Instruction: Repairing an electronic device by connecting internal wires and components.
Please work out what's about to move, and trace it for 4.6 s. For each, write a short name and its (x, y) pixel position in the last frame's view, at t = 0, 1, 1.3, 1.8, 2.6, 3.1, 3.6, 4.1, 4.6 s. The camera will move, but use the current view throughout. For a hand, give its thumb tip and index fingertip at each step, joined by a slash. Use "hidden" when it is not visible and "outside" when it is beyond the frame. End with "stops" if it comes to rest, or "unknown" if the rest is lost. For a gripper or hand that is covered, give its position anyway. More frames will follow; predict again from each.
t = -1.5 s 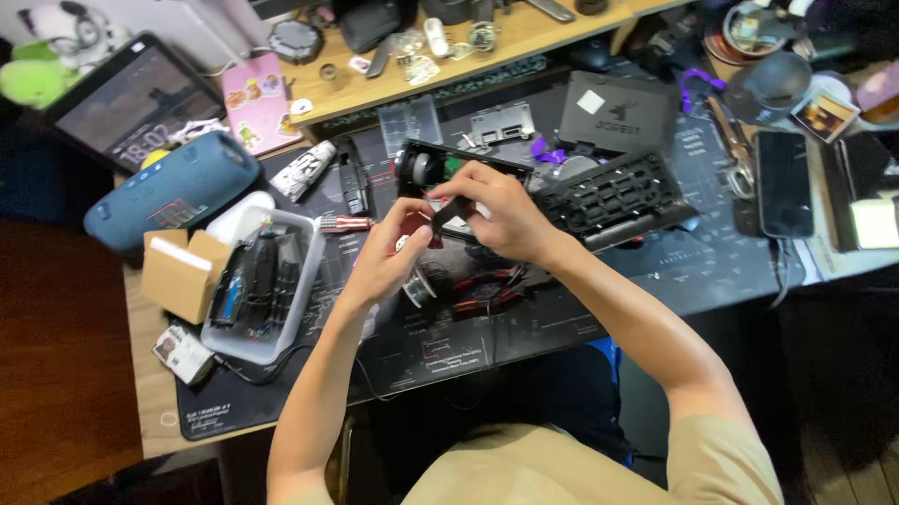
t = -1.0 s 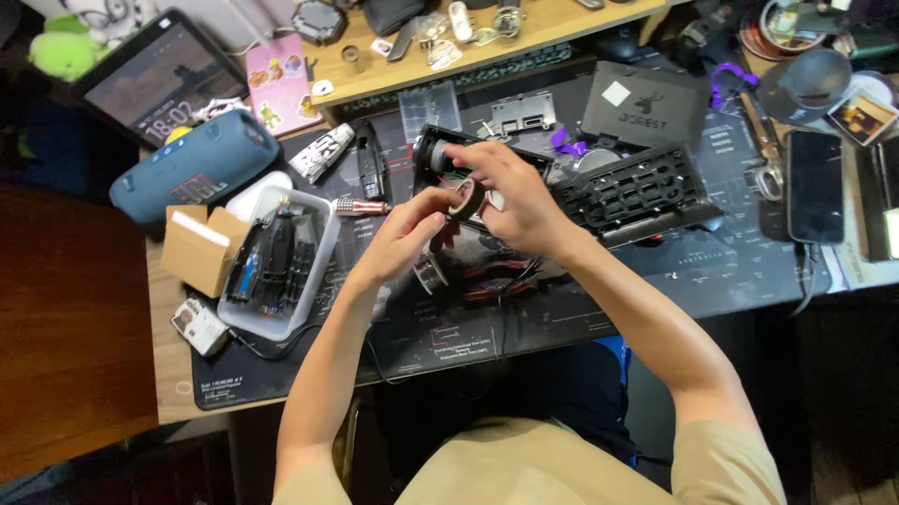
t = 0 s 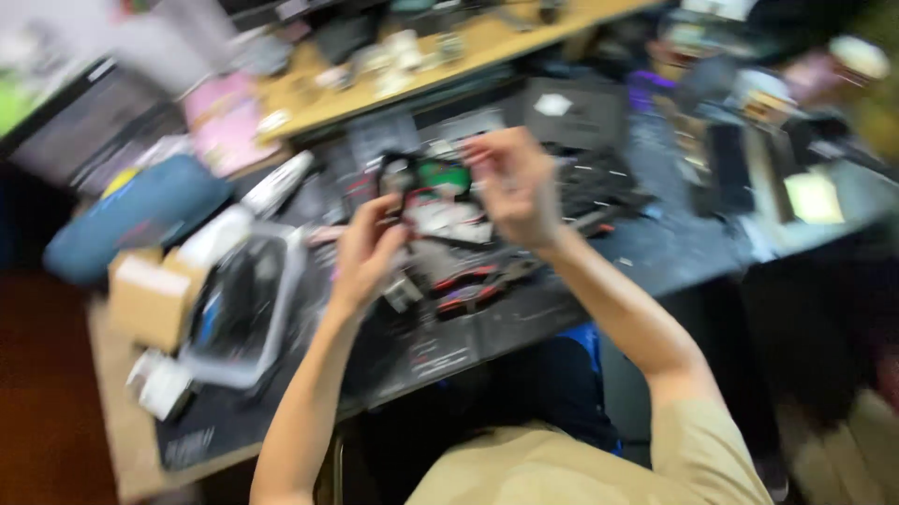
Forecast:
black electrical tape roll: (398, 180) (394, 227) (388, 225) (378, 226) (384, 227) (386, 216) (378, 218) (389, 213) (393, 216)
metal scissors: (692, 157) (677, 142) (675, 149) (646, 131) (476, 221) (463, 222) (509, 210) (669, 188) (668, 191)
purple cylindrical battery with wires: hidden (420, 256) (412, 259) (406, 267) (410, 273) (408, 273) (401, 255) (415, 252) (412, 262)
left hand: (402, 233)/(400, 205) (417, 259)/(417, 228) (415, 259)/(407, 219) (410, 258)/(399, 219) (418, 264)/(403, 215) (417, 264)/(403, 211) (412, 265)/(400, 218) (419, 264)/(403, 209) (423, 270)/(406, 208)
right hand: (477, 161)/(467, 148) (690, 178)/(712, 163) (690, 181)/(710, 173) (663, 169)/(667, 156) (501, 231)/(501, 214) (481, 223)/(493, 215) (549, 226)/(545, 210) (686, 206)/(692, 198) (405, 244)/(404, 210)

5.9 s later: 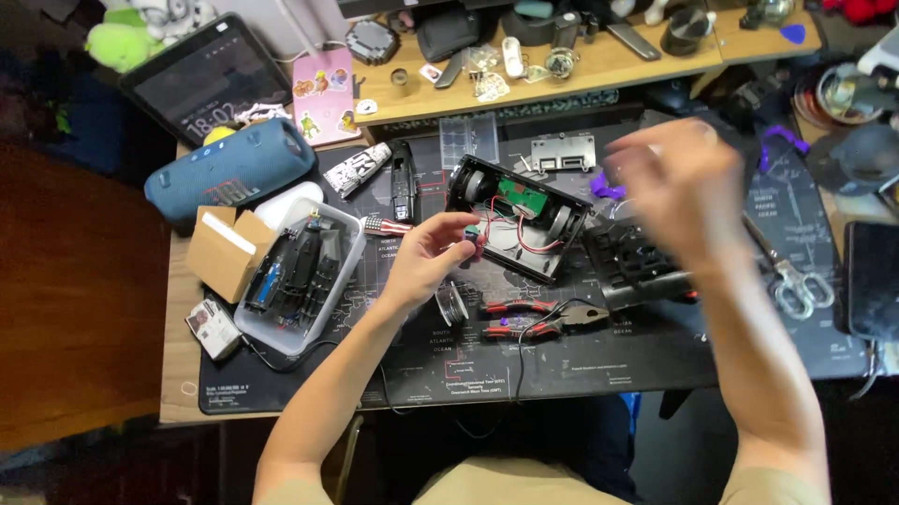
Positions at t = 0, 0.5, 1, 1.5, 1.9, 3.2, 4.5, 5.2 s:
purple cylindrical battery with wires: (472, 236) (479, 247) (480, 252) (480, 252) (481, 254) (483, 251) (480, 250) (477, 243)
left hand: (474, 245)/(478, 222) (484, 257)/(486, 233) (484, 261)/(486, 244) (486, 256)/(495, 248) (476, 253)/(481, 241) (471, 254)/(487, 243) (476, 250)/(476, 240) (468, 238)/(468, 235)
right hand: (624, 154)/(619, 148) (476, 256)/(475, 233) (488, 246)/(484, 239) (488, 256)/(484, 240) (482, 272)/(480, 243) (488, 263)/(496, 248) (489, 265)/(501, 249) (493, 259)/(492, 243)

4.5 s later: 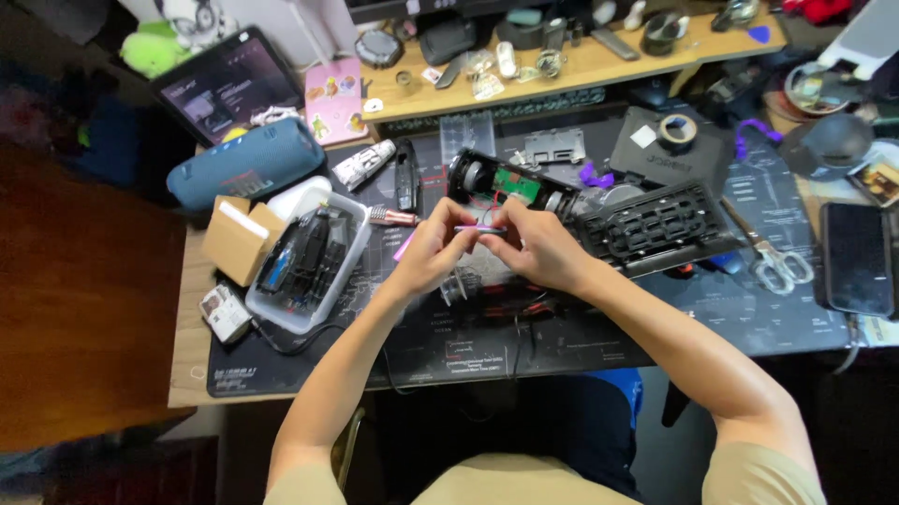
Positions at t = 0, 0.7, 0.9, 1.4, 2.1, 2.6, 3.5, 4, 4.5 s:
purple cylindrical battery with wires: (478, 229) (475, 221) (472, 222) (469, 225) (460, 221) (464, 218) (470, 218) (486, 217) (463, 204)
left hand: (474, 229)/(474, 220) (467, 217)/(467, 215) (471, 221)/(469, 214) (477, 232)/(477, 219) (466, 218)/(464, 226) (458, 215)/(469, 210) (464, 222)/(476, 211) (469, 221)/(477, 213) (453, 209)/(453, 191)
right hand: (486, 241)/(498, 227) (490, 235)/(488, 220) (493, 236)/(488, 217) (490, 230)/(484, 218) (468, 466)/(469, 427) (478, 224)/(476, 208) (487, 219)/(491, 211) (481, 224)/(480, 209) (493, 213)/(500, 185)

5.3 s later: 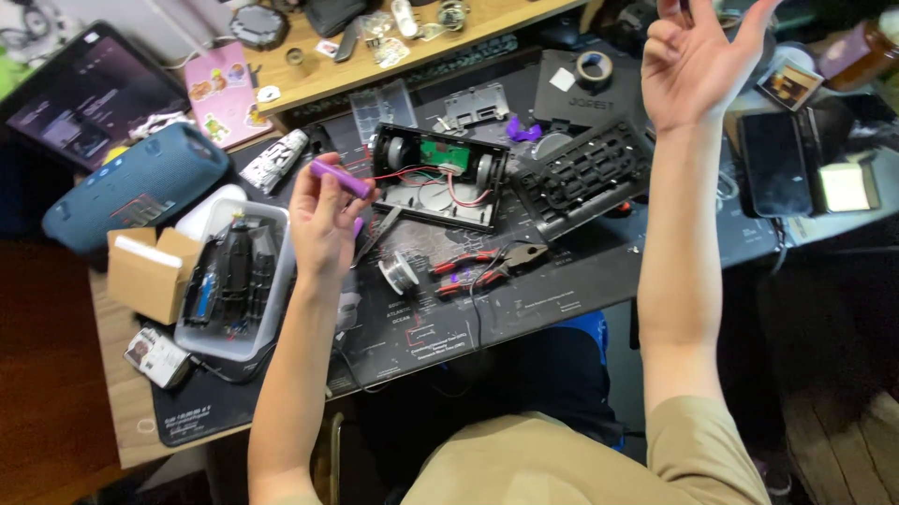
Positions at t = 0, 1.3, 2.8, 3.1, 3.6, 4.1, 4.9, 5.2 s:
purple cylindrical battery with wires: (343, 180) (374, 184) (402, 198) (394, 197) (395, 193) (419, 196) (411, 190) (411, 193)
left hand: (332, 176)/(337, 161) (364, 186)/(355, 152) (385, 205)/(381, 184) (387, 202)/(373, 191) (413, 214)/(380, 167) (425, 224)/(414, 177) (405, 201)/(390, 182) (410, 204)/(389, 181)
right hand: outside (608, 62)/(566, 47) (415, 210)/(411, 207) (411, 210)/(410, 207) (407, 216)/(406, 215) (407, 212)/(405, 201) (416, 200)/(409, 179) (414, 200)/(412, 181)

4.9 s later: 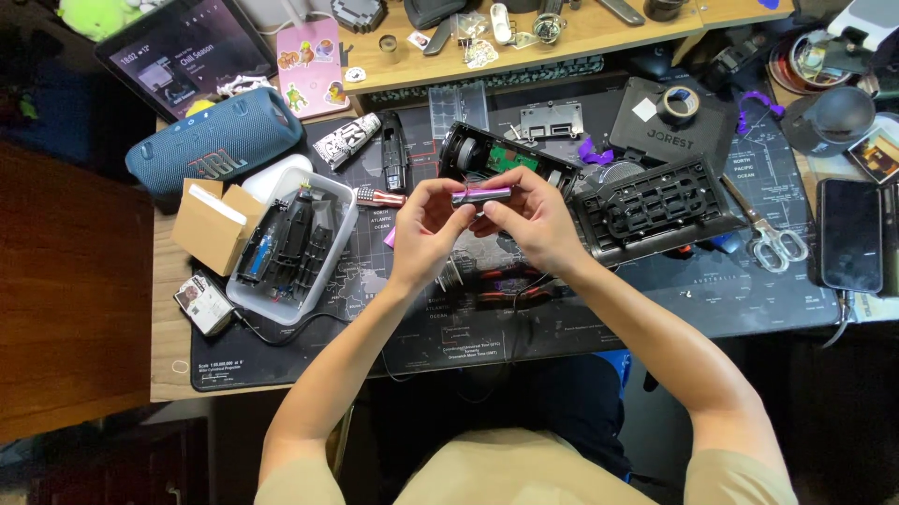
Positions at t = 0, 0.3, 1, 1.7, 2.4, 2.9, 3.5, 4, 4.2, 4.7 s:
purple cylindrical battery with wires: (482, 195) (479, 197) (465, 193) (445, 189) (457, 185) (457, 194) (491, 208) (500, 203) (497, 205) (497, 216)
black ribbed plastic cover panel: (656, 208) (656, 208) (687, 219) (560, 242) (525, 186) (526, 190) (533, 184) (511, 181) (506, 183) (513, 201)
left hand: (473, 205)/(461, 184) (477, 208)/(460, 181) (456, 199)/(443, 187) (437, 182)/(440, 174) (446, 193)/(437, 179) (451, 198)/(446, 177) (493, 220)/(478, 207) (499, 207)/(492, 198) (494, 210)/(489, 200) (486, 233)/(489, 206)
right hand: (485, 206)/(481, 184) (483, 205)/(483, 186) (619, 207)/(620, 175) (548, 230)/(522, 193) (547, 144)/(559, 121) (563, 168)/(564, 141) (554, 174)/(580, 168) (522, 195)/(550, 191) stops

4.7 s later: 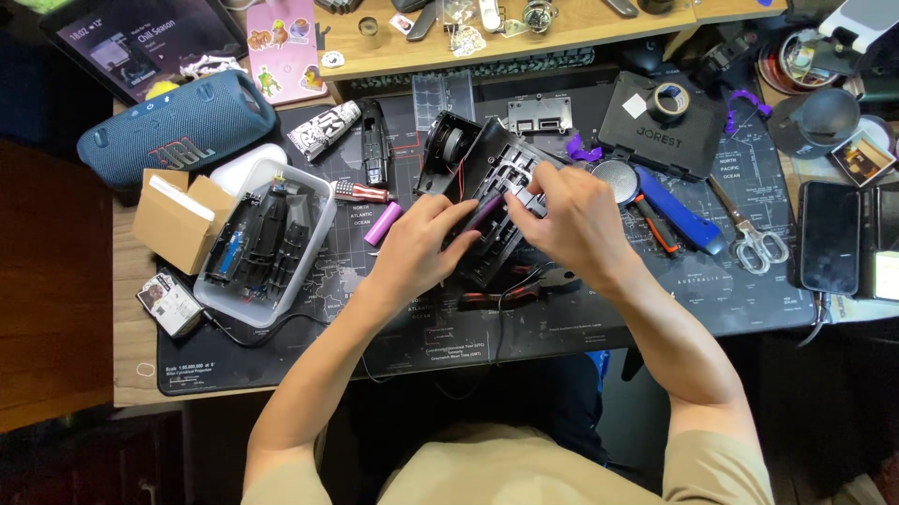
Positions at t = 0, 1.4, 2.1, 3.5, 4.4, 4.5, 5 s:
purple cylindrical battery with wires: (483, 213) (470, 203) (469, 193) (496, 208) (494, 205) (489, 204) (497, 206)
left hand: (471, 231)/(476, 204) (471, 195)/(476, 160) (475, 199)/(473, 160) (486, 224)/(487, 202) (477, 225)/(483, 202) (471, 223)/(480, 201) (482, 227)/(486, 206)
right hand: (509, 197)/(536, 193) (519, 197)/(532, 180) (536, 205)/(528, 183) (531, 209)/(535, 192) (526, 214)/(535, 194) (527, 212)/(535, 192) (530, 204)/(536, 187)

